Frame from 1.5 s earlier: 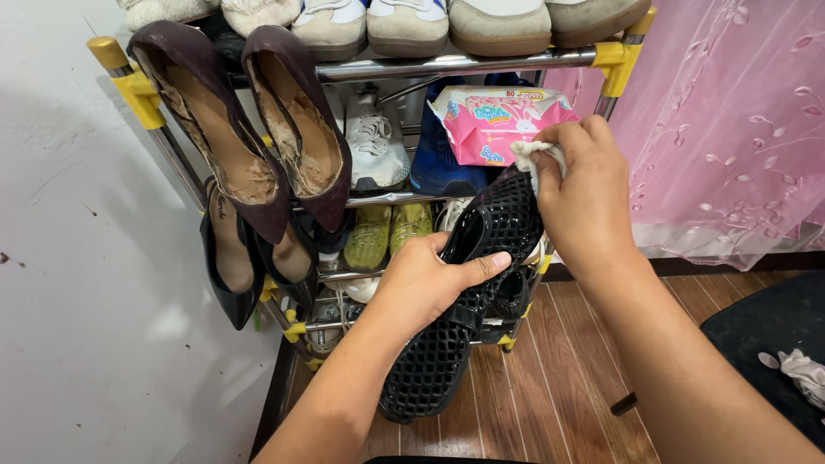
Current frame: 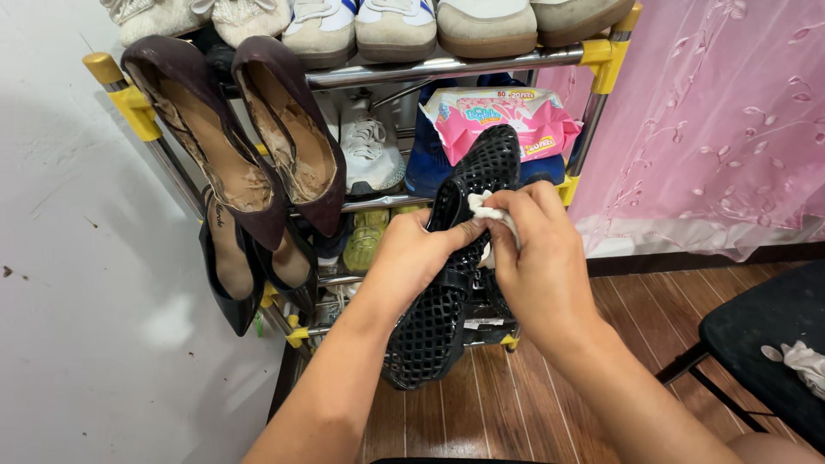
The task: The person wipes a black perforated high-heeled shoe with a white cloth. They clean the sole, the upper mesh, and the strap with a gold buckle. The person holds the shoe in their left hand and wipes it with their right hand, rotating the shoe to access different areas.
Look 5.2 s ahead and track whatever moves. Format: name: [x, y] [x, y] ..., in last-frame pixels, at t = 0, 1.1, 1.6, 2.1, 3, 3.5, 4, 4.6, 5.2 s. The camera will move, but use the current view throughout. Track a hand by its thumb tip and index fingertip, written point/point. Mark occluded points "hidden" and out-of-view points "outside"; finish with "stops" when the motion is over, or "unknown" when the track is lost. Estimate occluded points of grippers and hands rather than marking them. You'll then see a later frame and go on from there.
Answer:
black perforated shoe with gold buckle: [454, 264] [442, 218] [438, 210] [446, 204] [434, 200] [499, 226] [489, 260] [432, 216] [436, 220]
crumpled white wipe: [490, 213] [560, 145] [577, 164] [516, 176] [482, 204] [514, 170] [474, 192] [554, 134] [478, 204]
left hand: [481, 223]/[474, 229] [469, 200]/[462, 193] [470, 203]/[442, 176] [482, 203]/[407, 163] [470, 197]/[433, 204] [429, 285]/[428, 158] [421, 328]/[415, 220] [388, 292]/[388, 257] [404, 279]/[401, 262]
right hand: [494, 224]/[492, 203] [568, 131]/[561, 134] [565, 149]/[551, 146] [535, 167]/[529, 167] [479, 237]/[490, 183] [515, 199]/[506, 176] [467, 223]/[466, 190] [553, 130]/[545, 119] [508, 212]/[485, 195]

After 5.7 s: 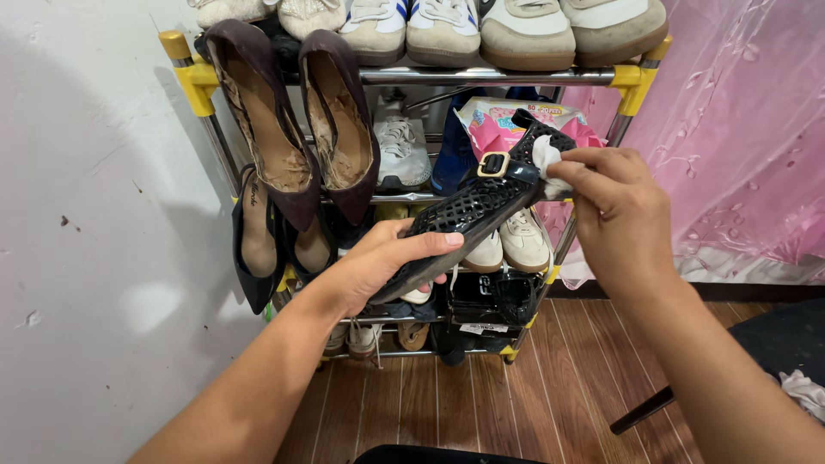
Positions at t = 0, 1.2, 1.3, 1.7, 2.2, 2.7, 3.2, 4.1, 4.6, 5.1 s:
black perforated shoe with gold buckle: [474, 209] [487, 181] [492, 190] [480, 215] [486, 223] [487, 212] [482, 204] [502, 202] [500, 206] [489, 203]
crumpled white wipe: [549, 162] [486, 203] [471, 225] [499, 212] [499, 217] [509, 215] [502, 207] [481, 239] [528, 195] [521, 192]
left hand: [452, 238]/[455, 252] [463, 194]/[447, 206] [461, 191]/[445, 211] [464, 200]/[458, 213] [472, 206]/[462, 223] [471, 193]/[453, 217] [469, 187]/[453, 211] [481, 196]/[463, 220] [483, 185]/[474, 205] [475, 179]/[468, 207]
right hand: [581, 186]/[558, 170] [499, 231]/[481, 205] [490, 250]/[468, 224] [521, 240]/[501, 215] [522, 247]/[503, 222] [532, 238]/[510, 217] [532, 232]/[511, 211] [512, 265]/[487, 238] [549, 229]/[532, 209] [552, 208]/[535, 188]

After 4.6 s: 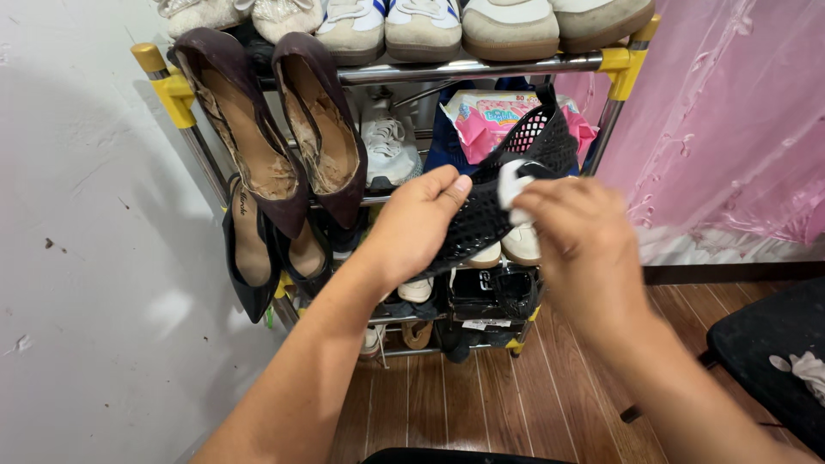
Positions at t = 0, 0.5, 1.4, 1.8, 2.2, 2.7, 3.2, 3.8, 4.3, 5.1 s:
black perforated shoe with gold buckle: [487, 200] [477, 198] [482, 183] [469, 206] [466, 220] [462, 231] [457, 255] [458, 246] [460, 223] [473, 220]
crumpled white wipe: [514, 188] [507, 185] [445, 212] [483, 186] [487, 196] [459, 232] [474, 265] [485, 246] [481, 220] [452, 239]
left hand: [469, 179]/[462, 200] [460, 174]/[456, 203] [457, 166]/[456, 195] [458, 178]/[446, 205] [460, 193]/[447, 216] [453, 215]/[447, 230] [459, 243]/[450, 247] [475, 300]/[410, 236] [476, 273]/[418, 227] [470, 282]/[421, 238]
right hand: [539, 222]/[519, 203] [540, 199]/[521, 180] [476, 250]/[449, 224] [509, 211]/[487, 193] [518, 216]/[496, 194] [492, 258]/[468, 235] [488, 274]/[472, 256] [497, 253]/[483, 239] [490, 239]/[473, 219] [475, 266]/[452, 245]

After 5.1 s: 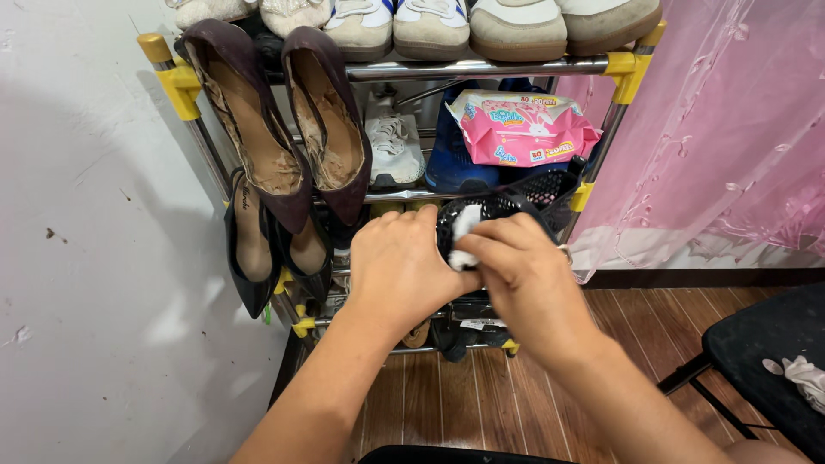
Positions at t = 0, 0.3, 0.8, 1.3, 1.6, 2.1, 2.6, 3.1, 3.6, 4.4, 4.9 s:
black perforated shoe with gold buckle: [485, 217] [475, 231] [476, 234] [470, 236] [478, 220] [466, 230] [464, 240] [470, 222] [480, 217] stops
crumpled white wipe: [464, 235] [502, 230] [497, 235] [473, 236] [454, 246] [478, 236] [484, 244] [451, 246] [449, 240] [446, 239] [463, 237]
left hand: [479, 279]/[431, 233] [483, 280]/[424, 240] [480, 279]/[424, 236] [474, 285]/[417, 245] [469, 273]/[427, 240] [478, 283]/[423, 245] [475, 288]/[417, 243] [463, 286]/[419, 235] [466, 272]/[429, 239] [468, 276]/[427, 233] [471, 285]/[426, 238]
right hand: [486, 263]/[464, 241] [509, 254]/[494, 232] [521, 252]/[503, 235] [509, 253]/[488, 237] [475, 270]/[455, 251] [493, 257]/[474, 241] [503, 258]/[486, 241] [476, 271]/[452, 252] [465, 265]/[445, 249] [468, 274]/[439, 252] [477, 267]/[451, 250]

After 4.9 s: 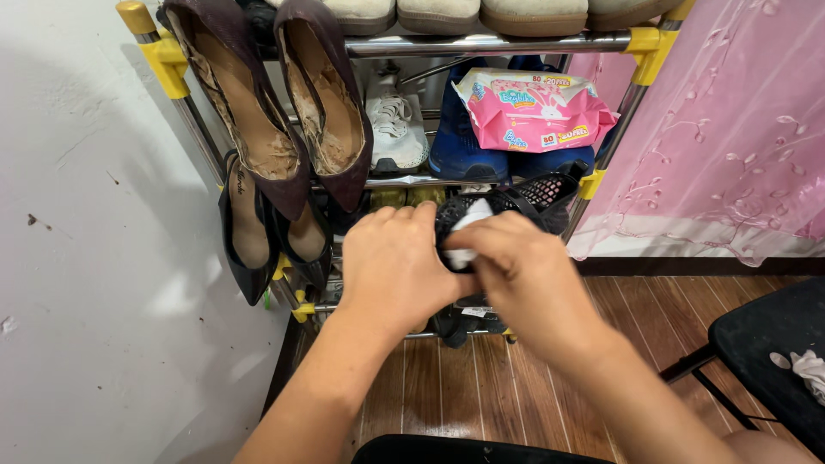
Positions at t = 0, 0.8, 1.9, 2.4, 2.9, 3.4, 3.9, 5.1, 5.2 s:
black perforated shoe with gold buckle: [485, 209] [486, 208] [473, 232] [468, 238] [476, 230] [481, 218] [466, 231] [461, 234] [458, 231]
crumpled white wipe: [468, 228] [451, 226] [497, 219] [503, 222] [466, 234] [453, 234] [485, 221] [494, 221] [496, 217]
left hand: [475, 278]/[428, 229] [469, 263]/[431, 228] [485, 276]/[423, 241] [477, 280]/[419, 241] [481, 283]/[424, 240] [472, 280]/[430, 245] [479, 280]/[425, 244] [464, 279]/[406, 242] [460, 275]/[404, 239]
right hand: [482, 260]/[454, 242] [476, 266]/[447, 245] [512, 249]/[490, 236] [530, 249]/[502, 231] [503, 267]/[474, 243] [475, 270]/[447, 253] [504, 255]/[480, 241] [527, 252]/[500, 237] [520, 247]/[497, 233]

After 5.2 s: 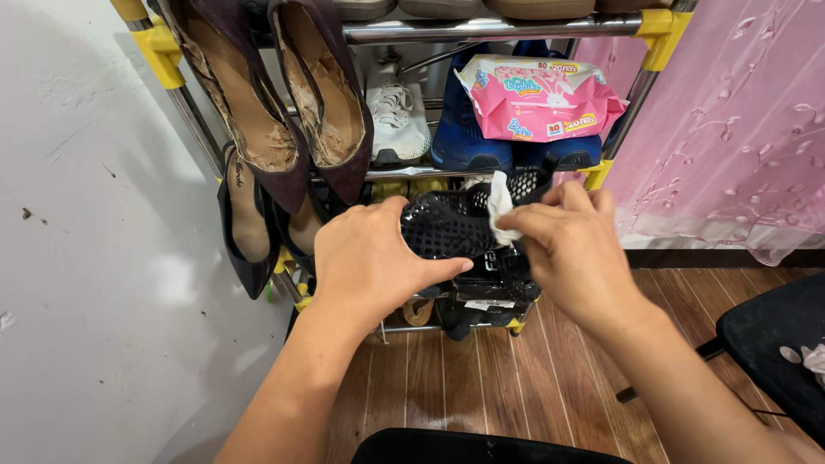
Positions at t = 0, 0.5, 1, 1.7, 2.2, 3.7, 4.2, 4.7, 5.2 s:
black perforated shoe with gold buckle: [462, 222] [450, 208] [450, 188] [468, 217] [459, 218] [454, 228] [454, 233] [459, 236] [458, 241]
crumpled white wipe: [501, 208] [489, 191] [583, 146] [529, 164] [568, 146] [527, 203] [520, 205] [520, 203] [514, 211]
left hand: [463, 268]/[407, 230] [452, 255]/[393, 206] [429, 242]/[368, 194] [446, 250]/[442, 179] [461, 213]/[453, 205] [468, 225]/[459, 220] [472, 226]/[465, 221] [475, 230]/[468, 224] [473, 235]/[467, 233]
right hand: [525, 238]/[502, 224] [519, 230]/[494, 212] [597, 149]/[593, 129] [527, 177]/[524, 163] [558, 157]/[561, 143] [554, 223]/[533, 197] [538, 228]/[522, 209] [536, 236]/[518, 214] [534, 236]/[515, 215]

